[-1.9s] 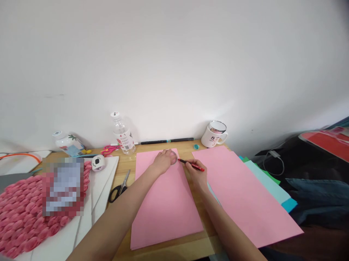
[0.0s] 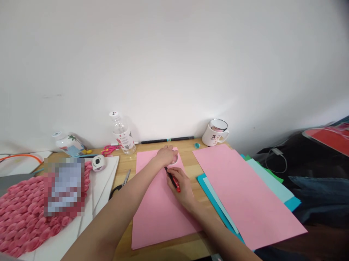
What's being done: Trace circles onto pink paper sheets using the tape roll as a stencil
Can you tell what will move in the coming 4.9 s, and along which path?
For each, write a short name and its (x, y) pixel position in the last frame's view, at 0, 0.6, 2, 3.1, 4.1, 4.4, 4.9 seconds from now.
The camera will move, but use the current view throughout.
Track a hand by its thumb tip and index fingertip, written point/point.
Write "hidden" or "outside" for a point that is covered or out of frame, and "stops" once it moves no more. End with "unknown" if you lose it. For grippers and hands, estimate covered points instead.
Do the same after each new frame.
red and black pen: (173, 180) (181, 178) (153, 151) (182, 140) (195, 202) (196, 202) (195, 195)
thin tape roll: (171, 157) (171, 157) hidden (170, 157) (174, 174) (174, 175) (175, 177)
right hand: (169, 178)/(165, 172) (178, 178)/(174, 173) (155, 154)/(152, 152) (180, 139)/(183, 137) (191, 193)/(194, 204) (192, 192)/(194, 203) (192, 187)/(191, 195)

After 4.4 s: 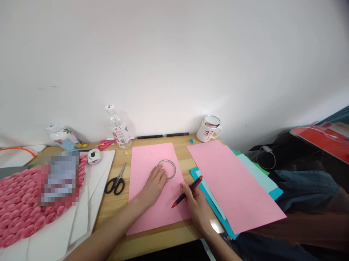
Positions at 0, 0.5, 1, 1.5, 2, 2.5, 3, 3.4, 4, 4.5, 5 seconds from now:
red and black pen: (187, 192) (186, 186) (198, 160) (179, 152) (172, 150) (173, 150) (186, 154) (200, 169) (194, 173) (194, 185) (182, 201)
left hand: (166, 179)/(167, 179) (167, 179)/(168, 180) (169, 179)/(173, 175) (167, 178)/(176, 171) (168, 179)/(178, 173) (168, 178)/(178, 173) (167, 176)/(177, 174) (172, 175)/(176, 175) (173, 174)/(175, 176) (171, 177)/(175, 177) (172, 175)/(175, 175)
right hand: (183, 183)/(186, 194) (184, 178)/(183, 186) (194, 156)/(193, 164) (176, 148)/(178, 151) (168, 149)/(171, 148) (169, 150)/(171, 147) (181, 153)/(185, 152) (195, 162)/(197, 166) (187, 170)/(185, 169) (188, 181)/(185, 183) (178, 200)/(173, 194)

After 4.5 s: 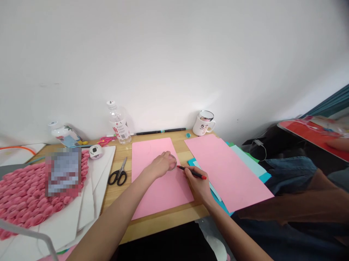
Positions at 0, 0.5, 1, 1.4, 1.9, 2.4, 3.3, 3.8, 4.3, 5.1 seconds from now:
red and black pen: (192, 173) (181, 186) (180, 182) (188, 179) (175, 184) (174, 186) (163, 140) (149, 156) (148, 154) (166, 140)
left hand: (171, 168)/(174, 168) (171, 165)/(174, 166) (170, 166)/(174, 167) (168, 167)/(174, 167) (170, 166)/(175, 163) stops
right hand: (186, 169)/(184, 172) (178, 186)/(172, 180) (177, 183)/(172, 177) (184, 179)/(180, 175) (170, 183)/(165, 179) (171, 184)/(165, 178) (161, 145)/(160, 142) (154, 161)/(149, 161) (151, 158)/(148, 157) (166, 143)/(166, 142)

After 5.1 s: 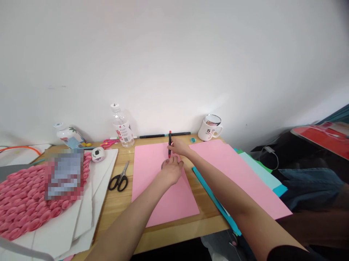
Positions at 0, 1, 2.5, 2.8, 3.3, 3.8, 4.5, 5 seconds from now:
red and black pen: (170, 144) (201, 190) (181, 175) (163, 151) (152, 151) (148, 152) (164, 153) (172, 159)
thin tape roll: (171, 167) (172, 168) (149, 173) stops
left hand: (172, 175)/(179, 167) (170, 177)/(173, 179) (148, 184)/(149, 180) (147, 179)/(154, 172) (150, 178)/(156, 170) (150, 178)/(158, 169) (149, 178)/(159, 171) (152, 175)/(155, 174)
right hand: (170, 147)/(169, 147) (191, 182)/(188, 182) (174, 172)/(169, 170) (157, 148)/(158, 154) (149, 150)/(151, 151) (146, 153)/(146, 148) (161, 153)/(163, 149) (168, 156)/(168, 160)

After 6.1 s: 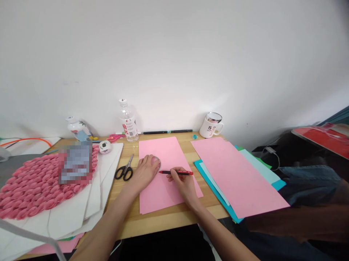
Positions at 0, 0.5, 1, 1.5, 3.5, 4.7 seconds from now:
red and black pen: (176, 173) (175, 176) (170, 181) (157, 191) (182, 153) hidden
right hand: (172, 169)/(171, 173) (169, 175)/(167, 173) (166, 180)/(163, 176) (153, 192)/(147, 186) (175, 152)/(174, 155) unknown

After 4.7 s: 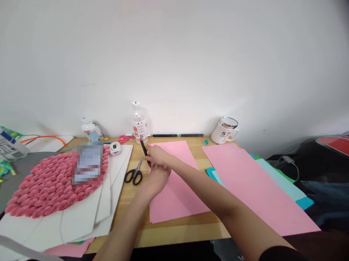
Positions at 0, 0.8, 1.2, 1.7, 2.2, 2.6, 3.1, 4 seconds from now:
red and black pen: hidden (183, 156) (221, 204) (218, 204) (215, 203) (184, 197) (184, 194) (192, 171)
thin tape roll: (162, 170) (163, 169) (163, 169) (163, 163) (163, 182) (166, 188) stops
pink paper sheets: (175, 178) (175, 178) (175, 176) (176, 171) stops
left hand: (165, 172)/(170, 170) (159, 174)/(170, 172) (166, 178)/(166, 178) (164, 170)/(164, 172) (160, 190)/(160, 195) (161, 202)/(160, 186) unknown

